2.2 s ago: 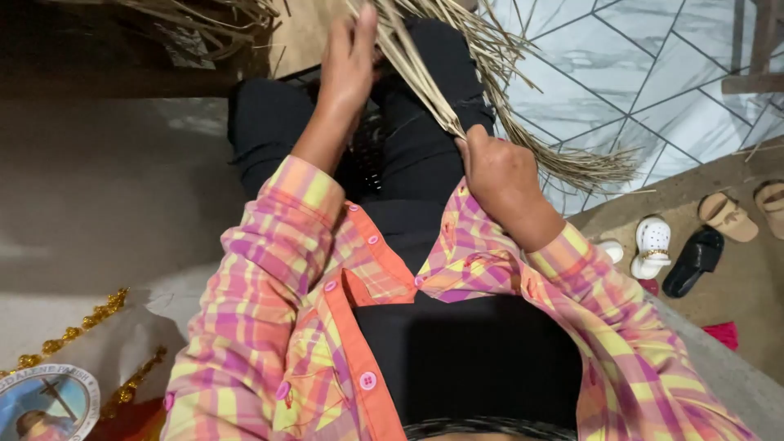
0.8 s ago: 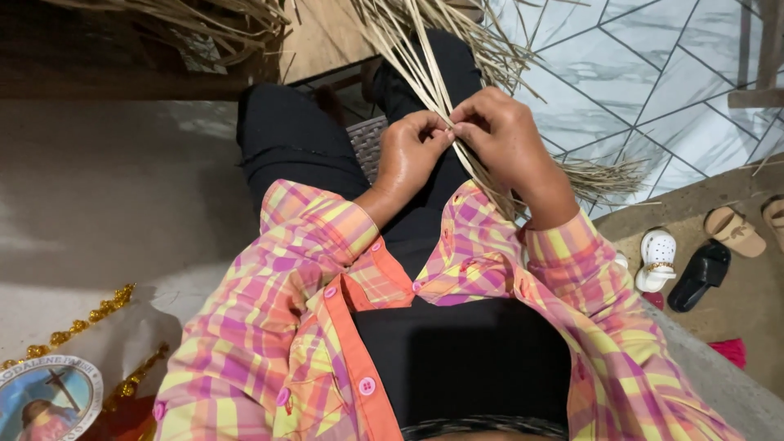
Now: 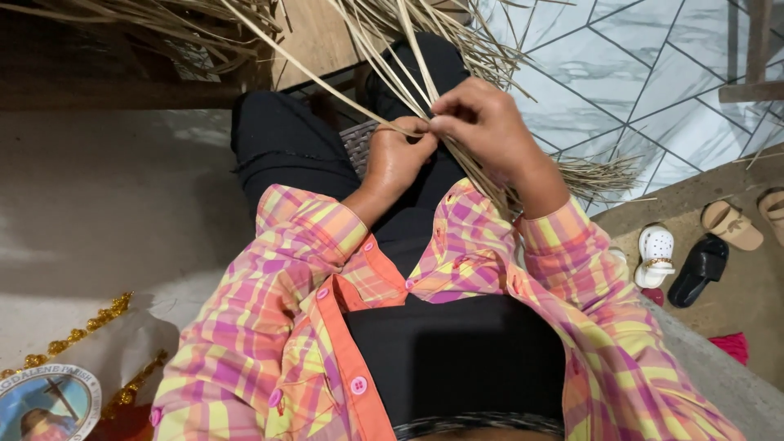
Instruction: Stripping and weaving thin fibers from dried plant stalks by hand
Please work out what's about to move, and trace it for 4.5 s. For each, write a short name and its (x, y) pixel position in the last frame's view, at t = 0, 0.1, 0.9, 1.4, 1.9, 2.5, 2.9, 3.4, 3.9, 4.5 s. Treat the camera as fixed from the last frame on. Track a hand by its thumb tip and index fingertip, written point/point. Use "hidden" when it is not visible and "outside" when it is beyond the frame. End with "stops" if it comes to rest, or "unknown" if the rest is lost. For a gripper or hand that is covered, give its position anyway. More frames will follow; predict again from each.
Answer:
partly woven bundle of dried strips: (432, 124) (428, 121) (442, 132) (443, 131) (442, 131) (445, 131) (441, 130) (440, 132) (445, 132) (451, 130)
left hand: (434, 133)/(435, 139) (429, 134)/(433, 141) (440, 133)/(439, 125) (438, 133)/(438, 125) (437, 134)/(438, 125) (438, 129)/(440, 122) (438, 130)/(442, 129) (442, 131)/(439, 138) (436, 133)/(435, 134) (443, 124)/(440, 124)
right hand: (431, 122)/(433, 114) (424, 123)/(428, 119) (445, 147)/(443, 148) (449, 153)/(457, 146) (446, 144)/(447, 142) (461, 136)/(459, 141) (446, 114)/(441, 124) (688, 49)/(611, 88) (451, 98)/(449, 113) (452, 134)/(452, 154)

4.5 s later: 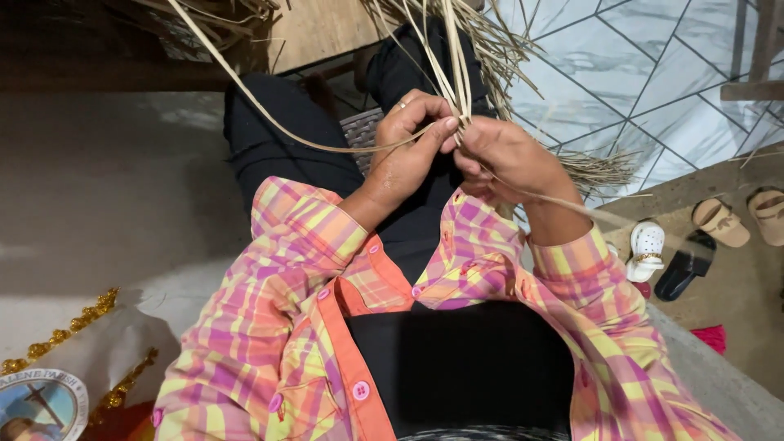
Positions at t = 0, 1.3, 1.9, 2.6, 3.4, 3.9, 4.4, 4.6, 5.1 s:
partly woven bundle of dried strips: (463, 124) (461, 151) (500, 150) (452, 154) (483, 174) (486, 174) (478, 182) (490, 181) (448, 136)
left hand: (454, 117)/(452, 117) (421, 26)/(431, 48) (545, 91)/(544, 74) (496, 157)/(440, 14) (445, 198)/(480, 111) (463, 216)/(481, 129) (494, 230)/(488, 130) (482, 169)/(505, 82) (460, 85)/(481, 40)
right hand: (464, 128)/(463, 149) (457, 170)/(447, 158) (469, 187)/(462, 179) (454, 174)/(451, 181) (461, 195)/(447, 184) (457, 178)/(469, 187) (478, 196)/(473, 209) (438, 204)/(427, 164) (442, 165)/(449, 187)

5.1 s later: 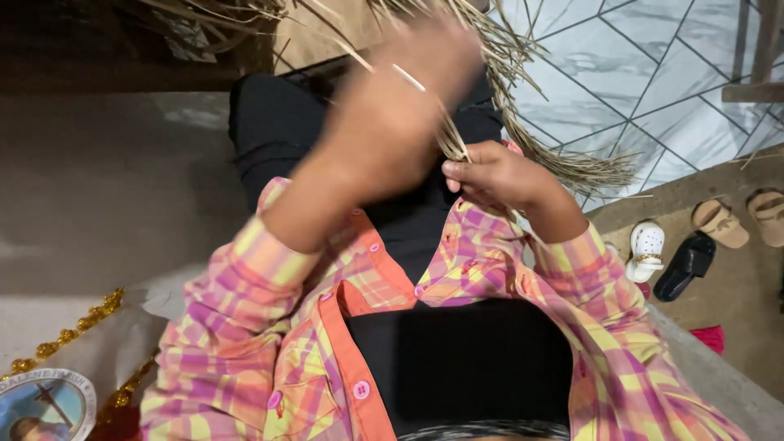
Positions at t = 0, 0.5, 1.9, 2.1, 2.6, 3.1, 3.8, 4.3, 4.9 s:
partly woven bundle of dried strips: (457, 151) (453, 139) (448, 137) (450, 142) (455, 142) (455, 129) stops
single dried plant strip: hidden hidden hidden hidden hidden outside (505, 119) (416, 135) (405, 143)
left hand: (465, 94)/(487, 49) (426, 124)/(423, 120) (445, 134)/(441, 139) (442, 135)/(440, 139) (451, 137)/(425, 151) (445, 153)/(407, 166) (516, 79)/(524, 98) outside outside
right hand: (445, 170)/(452, 191) (463, 150)/(466, 171) (450, 146)/(451, 168) (481, 190)/(482, 185) (571, 115)/(552, 85) outside (505, 158)/(495, 147) (489, 291)/(478, 280) (524, 333)/(492, 325)

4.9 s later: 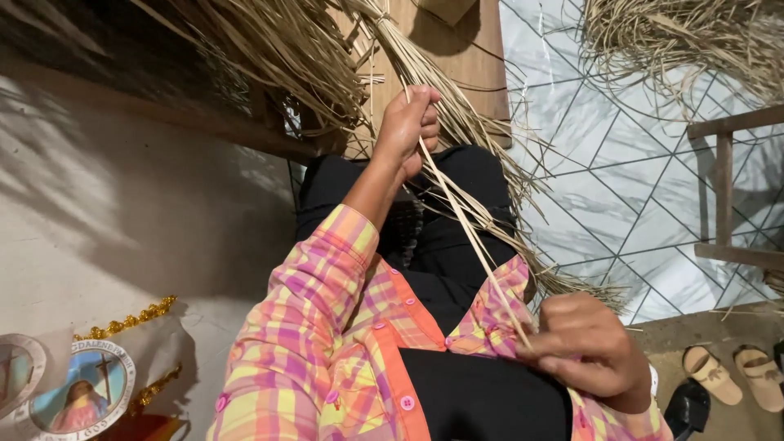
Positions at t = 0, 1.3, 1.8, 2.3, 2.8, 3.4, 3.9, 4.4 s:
single dried plant strip: (457, 211) (448, 188) (445, 199) (388, 170) (425, 204) (408, 216) (438, 206) (380, 163)
left hand: (425, 88)/(435, 99) (461, 194)/(443, 200) (524, 230)/(517, 222) (390, 166)/(396, 166) (493, 222)/(488, 225) (478, 213)/(469, 220) (433, 210)/(433, 213) (313, 169)/(327, 148)
right hand: (542, 359)/(516, 351) (593, 191)/(592, 192) (516, 227)/(513, 239) (532, 241)/(532, 250) (517, 219)/(515, 223) (507, 206)/(504, 191) (509, 224)/(514, 227) (536, 251)/(531, 248)

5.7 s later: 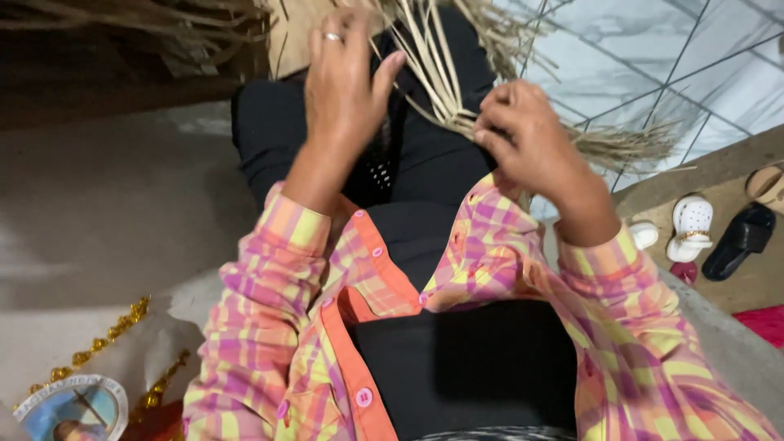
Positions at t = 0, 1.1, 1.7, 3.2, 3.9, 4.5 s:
partly woven bundle of dried strips: (459, 121) (441, 121) (441, 123) (454, 125) stops
left hand: (398, 51)/(371, 20) (447, 103)/(438, 121) (442, 117)/(441, 121) (453, 122)/(445, 121) (452, 122)/(449, 118) (450, 123)/(443, 122)
right hand: (477, 133)/(480, 131) (458, 107)/(466, 105) (458, 109)/(461, 106) (463, 126)/(467, 120) (469, 118)/(472, 113) (466, 133)/(466, 138)

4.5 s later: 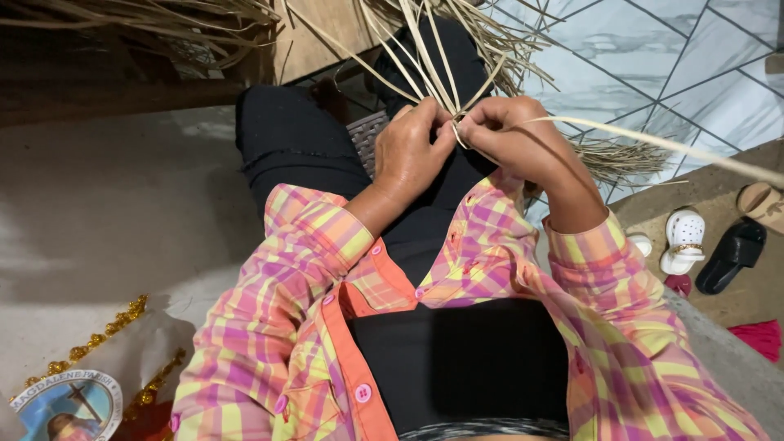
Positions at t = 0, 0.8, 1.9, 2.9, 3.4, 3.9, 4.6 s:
left hand: (449, 127)/(443, 125) (451, 121)/(452, 123) (443, 130)/(450, 132) (453, 122)/(456, 116) (452, 123)/(449, 131) (449, 120)/(456, 115) (454, 118)/(454, 114)
right hand: (465, 136)/(465, 141) (466, 118)/(462, 103) (489, 83)/(482, 85) (457, 121)/(454, 119) (452, 106)/(454, 110) (461, 140)/(461, 140) (463, 147)/(472, 138)

